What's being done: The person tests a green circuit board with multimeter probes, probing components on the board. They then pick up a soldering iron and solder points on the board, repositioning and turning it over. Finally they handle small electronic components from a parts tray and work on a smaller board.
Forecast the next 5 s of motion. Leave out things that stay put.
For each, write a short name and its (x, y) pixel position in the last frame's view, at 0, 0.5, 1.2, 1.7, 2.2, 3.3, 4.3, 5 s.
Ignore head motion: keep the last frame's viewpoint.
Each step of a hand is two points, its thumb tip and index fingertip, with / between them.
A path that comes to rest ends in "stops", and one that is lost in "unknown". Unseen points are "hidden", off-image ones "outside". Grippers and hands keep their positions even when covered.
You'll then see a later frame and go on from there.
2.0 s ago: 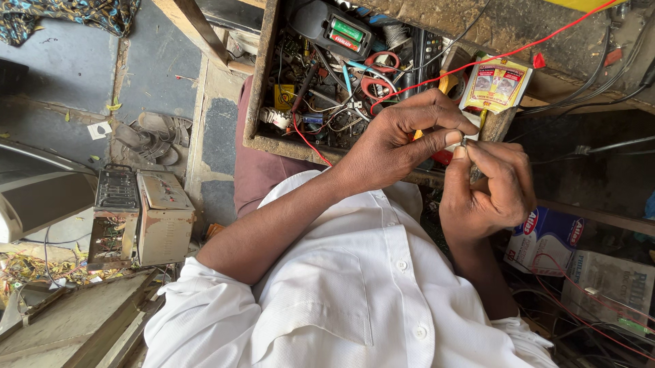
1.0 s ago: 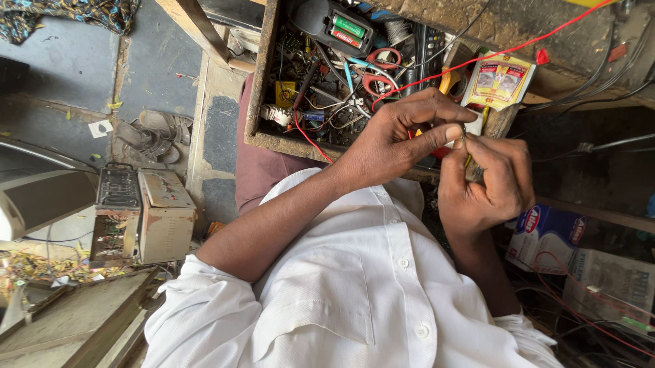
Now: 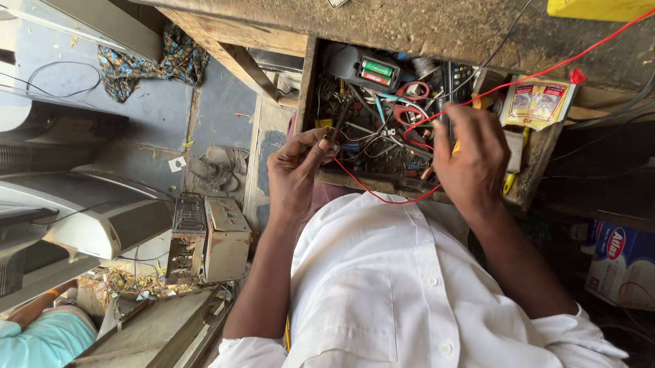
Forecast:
small black electronic component: (327, 138) hidden hidden hidden hidden hidden (454, 130) (464, 126)
red multimeter lead with probe: (420, 123) (420, 123) (420, 123) (413, 125) (422, 120) (443, 164) (453, 148) (446, 162)
thin black multimeter lead: (496, 49) (528, 22) (378, 61) (356, 51) outside (471, 22) (458, 28) (476, 19)
left hand: (324, 144)/(326, 134) (381, 151)/(385, 144) (373, 99)/(383, 90) (340, 90)/(351, 82) (313, 56)/(318, 42) (396, 120)/(399, 113) (455, 140)/(452, 122) (458, 132)/(460, 115)
right hand: (438, 122)/(449, 110) (462, 105)/(469, 81) (427, 141)/(427, 133) (346, 138)/(354, 140) (372, 144)/(383, 137) (497, 159)/(514, 149) (455, 147)/(470, 136) (466, 143)/(472, 138)

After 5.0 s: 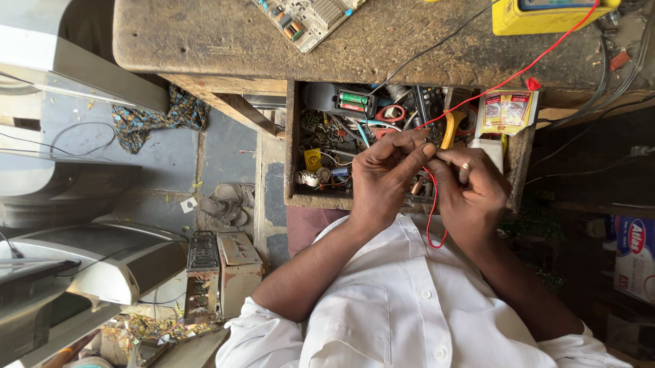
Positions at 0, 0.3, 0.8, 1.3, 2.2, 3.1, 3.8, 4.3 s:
small black electronic component: (431, 144) (435, 142) (442, 152) (438, 149) (437, 159) (424, 169) (427, 151) (422, 150)
thin black multimeter lead: (425, 51) (425, 51) (420, 55) (420, 56) (423, 54) (416, 57) (411, 59) (410, 61)
left hand: (426, 151)/(426, 135) (424, 146)/(423, 132) (430, 155)/(429, 141) (431, 155)/(430, 144) (427, 162)/(418, 144) (420, 155)/(418, 150) (417, 157)/(412, 144) (418, 158)/(413, 151)
right hand: (436, 160)/(441, 154) (447, 162)/(452, 152) (445, 165)/(452, 154) (442, 165)/(454, 148) (445, 168)/(448, 153) (424, 181)/(425, 165) (433, 174)/(433, 157) (453, 165)/(455, 151)

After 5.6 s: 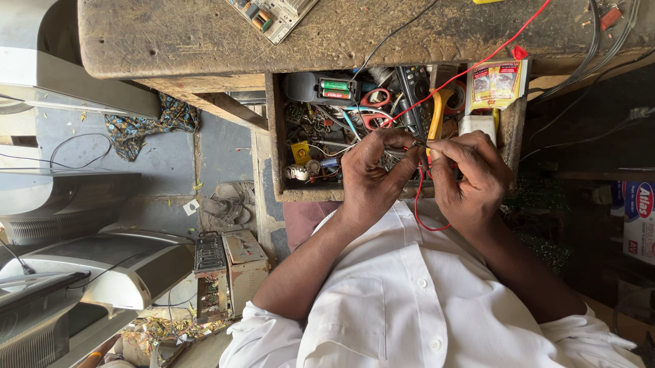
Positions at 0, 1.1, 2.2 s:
red multimeter lead with probe: (422, 168) (403, 135) (422, 103)
thin black multimeter lead: (384, 41) (417, 17) (427, 8)
left hand: (418, 151)/(408, 139) (356, 122)/(358, 110) (410, 147)/(411, 128)
right hand: (436, 147)/(433, 140) (417, 149)/(420, 133) (431, 157)/(424, 136)

